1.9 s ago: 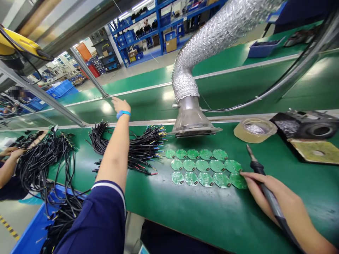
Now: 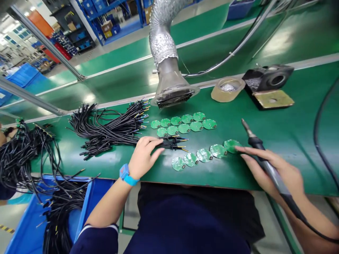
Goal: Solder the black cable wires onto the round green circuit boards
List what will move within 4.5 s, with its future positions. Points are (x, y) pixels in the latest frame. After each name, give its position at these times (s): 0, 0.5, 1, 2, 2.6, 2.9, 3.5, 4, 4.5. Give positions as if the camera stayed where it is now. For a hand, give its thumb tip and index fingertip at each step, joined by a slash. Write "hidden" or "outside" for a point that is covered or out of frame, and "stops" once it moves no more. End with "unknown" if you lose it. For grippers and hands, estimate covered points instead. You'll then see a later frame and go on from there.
soldering iron: (268, 167) (252, 192) (234, 212) (229, 213) (226, 208) (225, 209) (220, 213) (223, 207) (223, 206)
black cable: (122, 140) (125, 140) (120, 145) (123, 148) stops
black cable: (124, 139) (138, 151) stops
left hand: (164, 150)/(165, 141) (181, 152)/(182, 152) (177, 168)/(175, 170) stops
right hand: (242, 157)/(239, 149) (230, 179)/(230, 164) (213, 195)/(207, 190) (208, 195)/(203, 191) (205, 190)/(199, 186) (203, 191)/(197, 186) (199, 193)/(195, 186) (202, 189)/(196, 182) (202, 188)/(196, 183)

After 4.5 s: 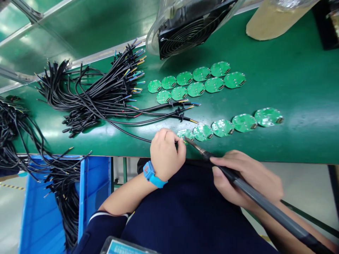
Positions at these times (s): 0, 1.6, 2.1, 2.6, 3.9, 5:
soldering iron: (246, 188) (243, 199) (269, 192) (296, 185) (287, 196) (286, 195)
black cable: (130, 125) (130, 125) (130, 125) (129, 123) (129, 131) (130, 132)
left hand: (179, 139)/(179, 143) (182, 140)/(181, 142) (183, 139)/(181, 143) (186, 111)/(182, 112) (202, 137)/(197, 141) (201, 135)/(197, 140)
right hand: (214, 165)/(209, 161) (210, 172)/(208, 167) unknown

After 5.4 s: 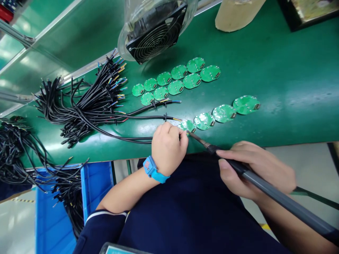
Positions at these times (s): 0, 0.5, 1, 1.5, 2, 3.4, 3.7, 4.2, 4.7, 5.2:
soldering iron: (255, 180) (256, 178) (254, 171) (274, 161) (290, 165) (290, 166) (294, 163) (288, 165) (286, 162) (286, 158)
black cable: (123, 118) (123, 118) (123, 118) (123, 118) (124, 117) (139, 120) stops
left hand: (184, 131)/(181, 136) (183, 131)/(181, 136) (183, 131)/(182, 134) (182, 128)/(180, 133) (175, 119)/(173, 119) (199, 124)/(197, 128) stops
right hand: (219, 158)/(213, 155) (223, 158)/(215, 154) (218, 152)/(214, 149) (246, 150)/(243, 145) (253, 152)/(259, 143) (251, 149)/(248, 146) (258, 149)/(257, 143) (255, 151)/(255, 144) (250, 146)/(248, 142) (252, 146)/(252, 141)

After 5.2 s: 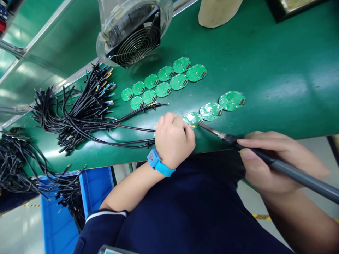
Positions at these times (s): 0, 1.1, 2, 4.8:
soldering iron: (268, 159) (265, 167) (285, 139) (306, 153)
black cable: (127, 127) (127, 127) (126, 128) (131, 133)
black cable: (113, 123) (113, 123) (113, 123) (138, 129)
left hand: (186, 125)/(186, 132) (185, 124)/(185, 131) (190, 127)/(186, 130) (204, 117)/(205, 121)
right hand: (237, 148)/(235, 143) (234, 151)/(229, 148) (272, 134)/(275, 124) (264, 137)/(263, 134)

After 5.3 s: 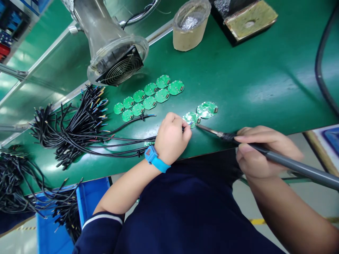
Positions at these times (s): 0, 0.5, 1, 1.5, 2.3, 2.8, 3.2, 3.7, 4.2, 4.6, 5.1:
soldering iron: (266, 153) (266, 151) (268, 146) (262, 149) (260, 147) (257, 148) (264, 141) (281, 129) (308, 135) (301, 139) (295, 142)
black cable: (106, 135) (106, 135) (106, 135) (106, 135) (106, 135) (106, 135) (106, 135) (107, 136) (132, 132) (134, 132) (135, 133)
left hand: (187, 126)/(187, 130) (187, 125)/(188, 130) (186, 126)/(187, 129) (186, 125)/(187, 130) (185, 125)/(186, 129) (185, 124)/(186, 129) (184, 124)/(186, 129) (150, 116)/(151, 114) (201, 112)/(200, 116) (205, 114)/(203, 120) (203, 113)/(202, 121)
right hand: (238, 142)/(237, 140) (239, 141)/(237, 137) (244, 138)/(246, 132) (235, 139)/(234, 134) (232, 136)/(229, 133) (228, 137)/(226, 134) (242, 134)/(242, 128) (271, 128)/(277, 120) (274, 127)/(280, 121) (263, 128)/(261, 126) (260, 130)/(256, 128)

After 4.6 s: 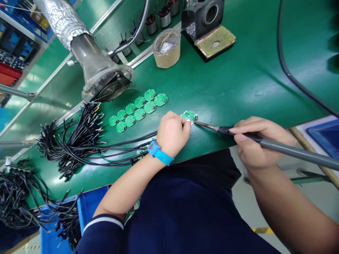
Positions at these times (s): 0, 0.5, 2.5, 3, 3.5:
strip of five round green circuit boards: (164, 135) (164, 135) (164, 135) (162, 141) (152, 160)
black cable: (95, 164) (95, 164) (95, 164) (93, 168) (92, 174)
black cable: (106, 164) (106, 164) (106, 164) (101, 162) (99, 173)
black cable: (117, 155) (117, 155) (117, 155) (107, 155) (105, 173)
black cable: (127, 149) (127, 149) (127, 149) (128, 151) (120, 167)
black cable: (129, 142) (130, 142) (131, 144) (130, 152) (130, 164)
left hand: (188, 122)/(187, 128) (187, 122)/(186, 129) (185, 121)/(185, 130) (150, 147)/(142, 139) (86, 187)/(90, 184)

